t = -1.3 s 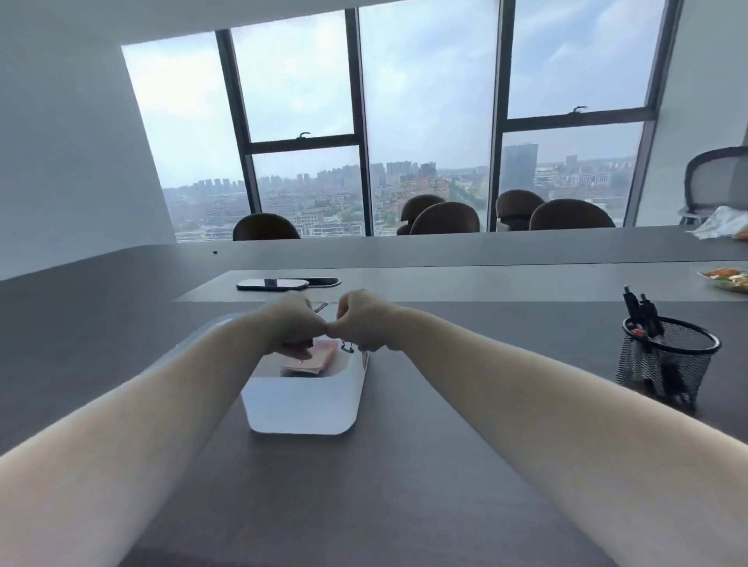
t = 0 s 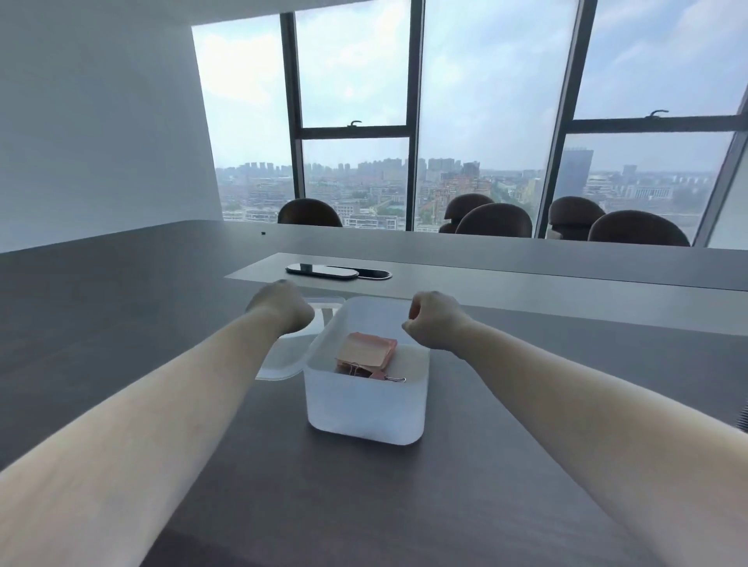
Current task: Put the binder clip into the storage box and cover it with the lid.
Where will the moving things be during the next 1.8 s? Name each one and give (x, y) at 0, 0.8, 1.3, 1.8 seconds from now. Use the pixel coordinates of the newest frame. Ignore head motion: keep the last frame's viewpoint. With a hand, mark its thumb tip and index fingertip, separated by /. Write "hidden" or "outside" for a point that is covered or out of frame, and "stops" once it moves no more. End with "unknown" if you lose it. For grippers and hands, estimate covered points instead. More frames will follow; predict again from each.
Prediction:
translucent plastic box lid: (292, 346) (282, 319) (343, 328) (427, 340)
left hand: (294, 308)/(294, 306) (225, 311)/(220, 306) unknown
right hand: (412, 321)/(411, 320) (439, 325)/(430, 333) unknown

